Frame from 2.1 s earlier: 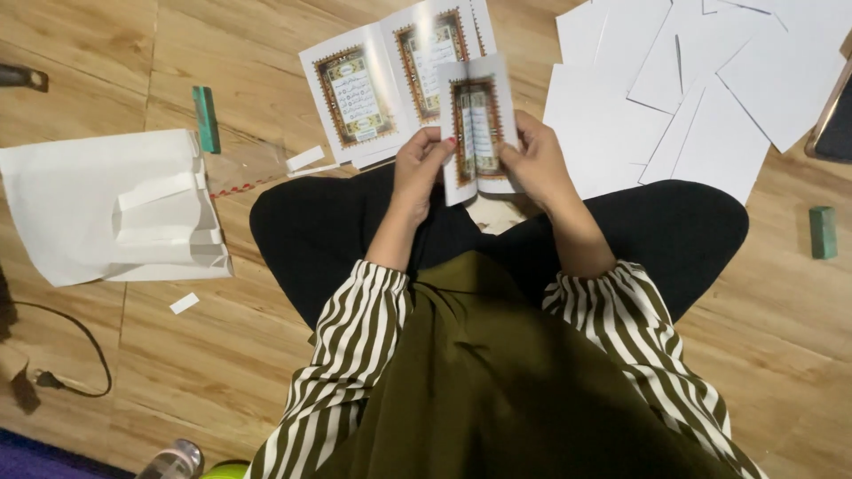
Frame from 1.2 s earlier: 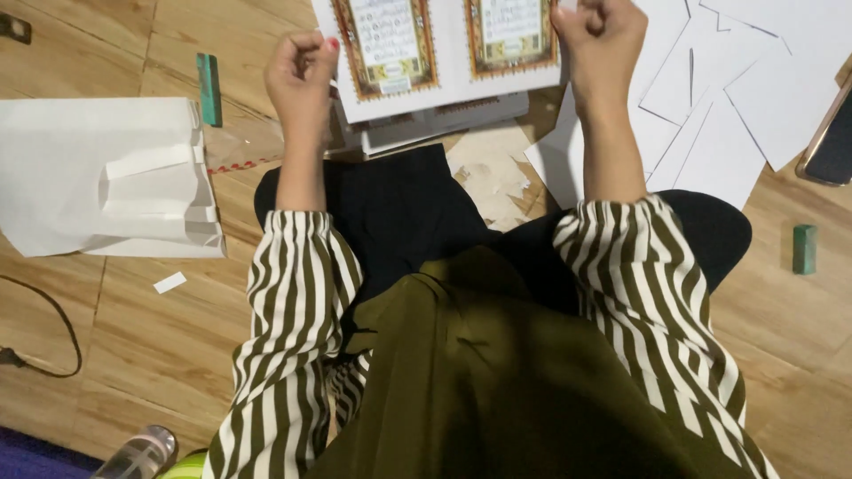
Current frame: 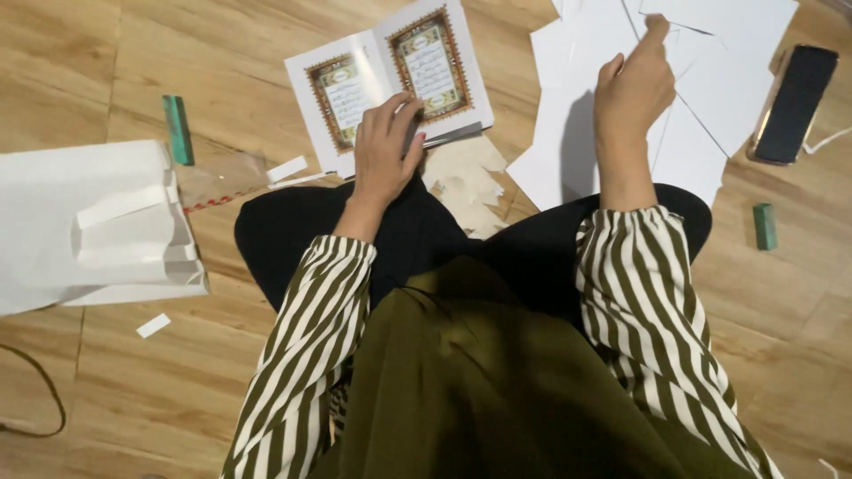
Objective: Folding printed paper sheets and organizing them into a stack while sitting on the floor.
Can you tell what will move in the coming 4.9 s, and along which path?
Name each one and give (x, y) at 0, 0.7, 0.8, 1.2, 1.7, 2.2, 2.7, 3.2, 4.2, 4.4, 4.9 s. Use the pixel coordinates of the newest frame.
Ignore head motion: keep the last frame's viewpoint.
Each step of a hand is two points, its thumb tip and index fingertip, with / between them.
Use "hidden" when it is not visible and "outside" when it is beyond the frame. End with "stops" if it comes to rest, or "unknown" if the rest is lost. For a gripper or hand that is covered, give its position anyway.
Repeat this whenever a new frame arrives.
printed paper sheet: hidden (568, 46) (450, 95) (443, 127) (445, 135) (445, 135) (448, 139) (486, 97) (391, 86) stops
printed paper sheet: hidden hidden hidden hidden hidden hidden hidden hidden (402, 157) (420, 190) (440, 204)
left hand: (419, 133)/(418, 104) (398, 129)/(410, 114) (366, 116)/(411, 116) (427, 166)/(421, 157) (442, 171)/(436, 159) (443, 169)/(436, 144) (431, 163)/(435, 150) (385, 131)/(387, 120) (390, 187)/(382, 181) (424, 198)/(420, 203) (445, 210)/(430, 199)
right hand: (629, 73)/(654, 30) (571, 113)/(574, 72) (493, 153)/(481, 138) (437, 183)/(454, 152) (437, 184)/(447, 147) (449, 187)/(448, 152) (471, 170)/(459, 155) (575, 127)/(570, 114) (394, 205)/(400, 163) (424, 222)/(426, 182) (448, 228)/(442, 201)

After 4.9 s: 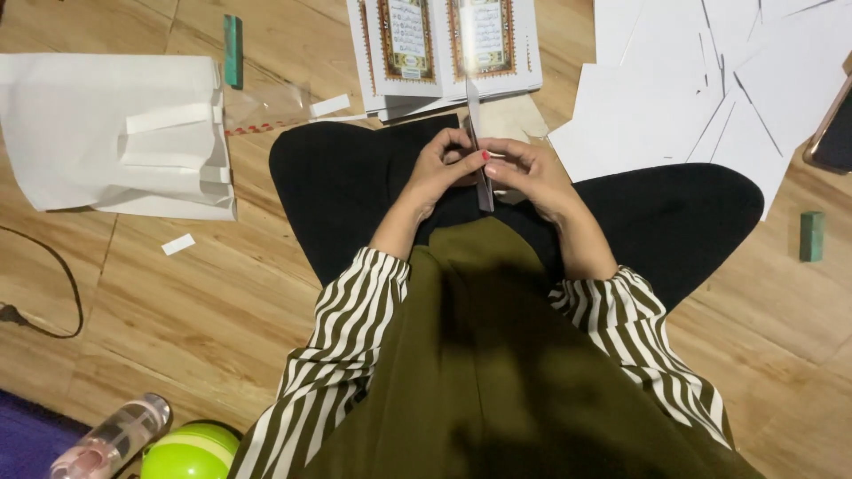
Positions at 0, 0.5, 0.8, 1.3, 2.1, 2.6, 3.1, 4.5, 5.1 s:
stack of printed sheets: (446, 51) (446, 51) (446, 46) (446, 41) (444, 30) (461, 77) outside (477, 6) (450, 26)
printed paper sheet: (479, 146) (504, 118) (490, 73) (449, 40) (440, 44) (448, 89) hidden (478, 14) (450, 21)
left hand: (484, 153)/(469, 144) (421, 134)/(429, 116) (395, 80)/(391, 53) (390, 69)/(343, 40) (408, 55)/(384, 51) (383, 105)/(351, 54) outside (392, 47)/(385, 37) (385, 36)/outside
right hand: (484, 168)/(481, 143) (600, 141)/(582, 121) (598, 87)/(586, 68) (521, 48)/(526, 41) (502, 49)/(537, 30) (554, 116)/(585, 70) outside (536, 34)/(557, 2) (629, 44)/(666, 31)

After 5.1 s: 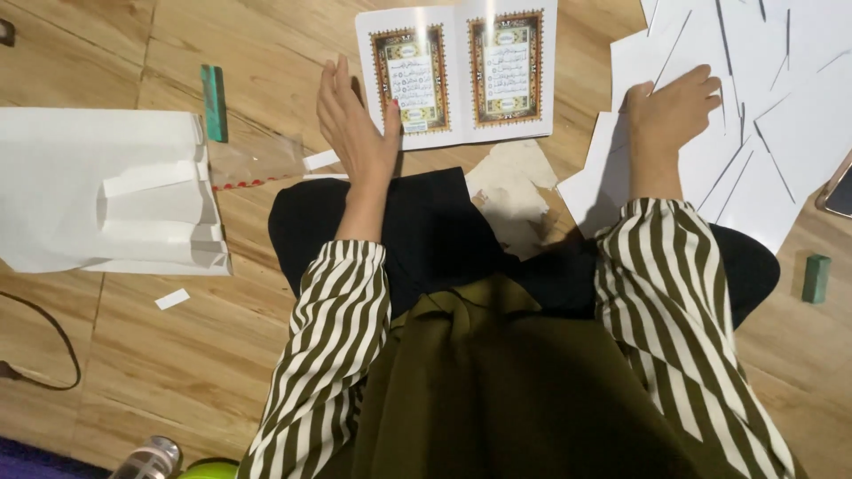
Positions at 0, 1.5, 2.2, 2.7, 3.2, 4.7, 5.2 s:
printed paper sheet: hidden (461, 154) (489, 91) (458, 87) (433, 80) (449, 87) (449, 87)
printed paper sheet: hidden hidden hidden hidden hidden (519, 183) (545, 187)
left hand: (389, 99)/(339, 61) (478, 187)/(469, 155) (406, 122)/(399, 113) (385, 107)/(363, 75) unknown
right hand: (650, 89)/(691, 80) (471, 209)/(471, 157) (591, 122)/(580, 109) (560, 111)/(599, 70) (567, 58)/(568, 61) (523, 210)/(513, 199) (520, 212)/(551, 152)

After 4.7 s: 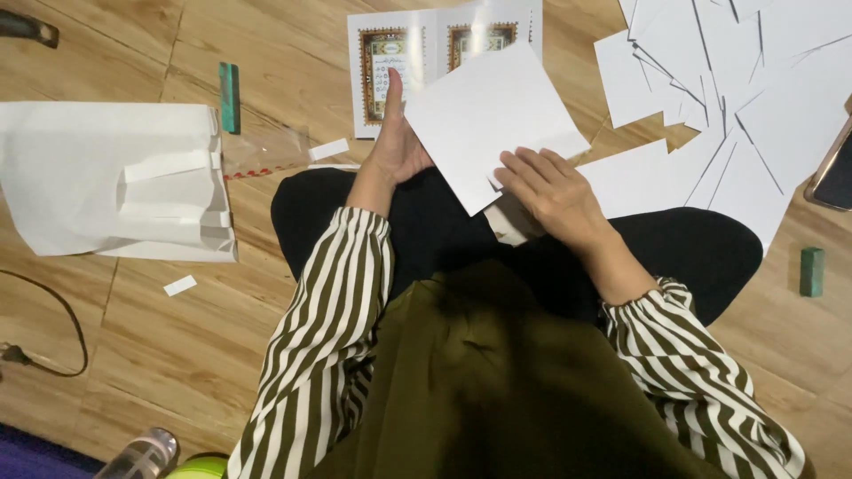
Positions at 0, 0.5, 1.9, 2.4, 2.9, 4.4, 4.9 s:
printed paper sheet: (495, 125) (518, 126) (490, 87) (437, 56) (444, 63) (444, 63) hidden
printed paper sheet: hidden hidden hidden hidden (625, 107) (536, 153) (464, 83)
left hand: (406, 80)/(461, 97) (506, 140)/(496, 122) (396, 77)/(395, 76) (460, 103)/(449, 44) (466, 119)/(451, 62) (432, 146)/(423, 139) (373, 79)/(362, 69)
right hand: (510, 179)/(502, 170) (508, 181)/(535, 124) (584, 88)/(590, 107) (525, 59)/(540, 67) (634, 128)/(678, 107) (571, 133)/(571, 130) (545, 82)/(546, 96)

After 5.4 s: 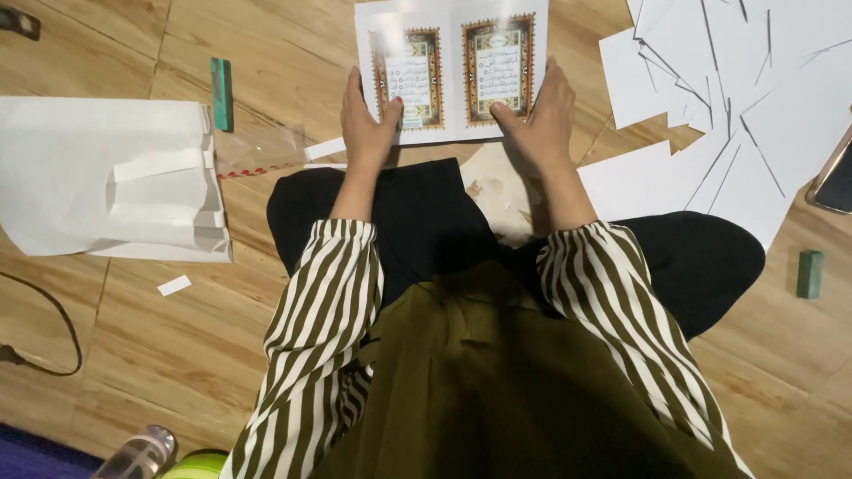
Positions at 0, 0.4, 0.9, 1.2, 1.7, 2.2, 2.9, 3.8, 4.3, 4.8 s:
printed paper sheet: hidden hidden hidden (641, 29) (473, 109) (503, 79) (450, 59) stops
printed paper sheet: hidden hidden hidden hidden hidden hidden hidden (639, 187) (556, 299) (664, 265)
left hand: (400, 100)/(352, 68) (450, 142)/(441, 70) (453, 133)/(433, 64) (445, 127)/(444, 97) (450, 138)/(427, 116) (434, 117)/(429, 105) (498, 122)/(495, 66) (487, 123)/(480, 76) (471, 149)/(473, 142) (522, 174)/(494, 147)
right hand: (492, 108)/(549, 55) (494, 142)/(539, 43) (620, 92)/(646, 41) (654, 83)/(656, 50) (544, 142)/(544, 132) (581, 125)/(587, 124) (570, 79)/(584, 81) (616, 154)/(606, 156) (538, 196)/(523, 164) (497, 206)/(504, 160)

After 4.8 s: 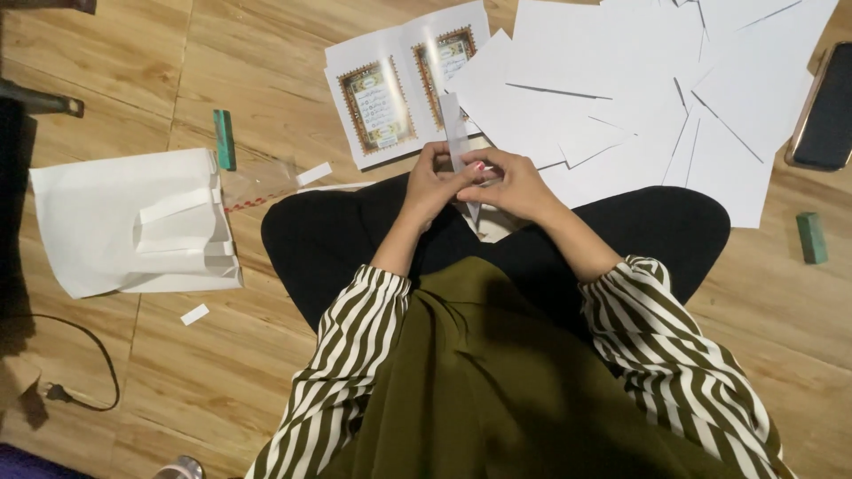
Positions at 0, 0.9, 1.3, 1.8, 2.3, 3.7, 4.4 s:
printed paper sheet: (459, 153) (369, 88) (359, 56) (369, 63) (369, 63) (369, 63) hidden
printed paper sheet: hidden hidden hidden (570, 29) (440, 140) (450, 100) (409, 76)
left hand: (478, 166)/(455, 149) (357, 123)/(326, 104) (453, 133)/(443, 85) (453, 132)/(441, 88) (423, 148)/(424, 136) (368, 125)/(360, 120) (441, 126)/(428, 83)
right hand: (459, 198)/(462, 156) (511, 90)/(514, 110) (500, 85)/(501, 85) (575, 73)/(568, 39) (475, 181)/(450, 149) (541, 102)/(534, 89) (490, 138)/(529, 80)

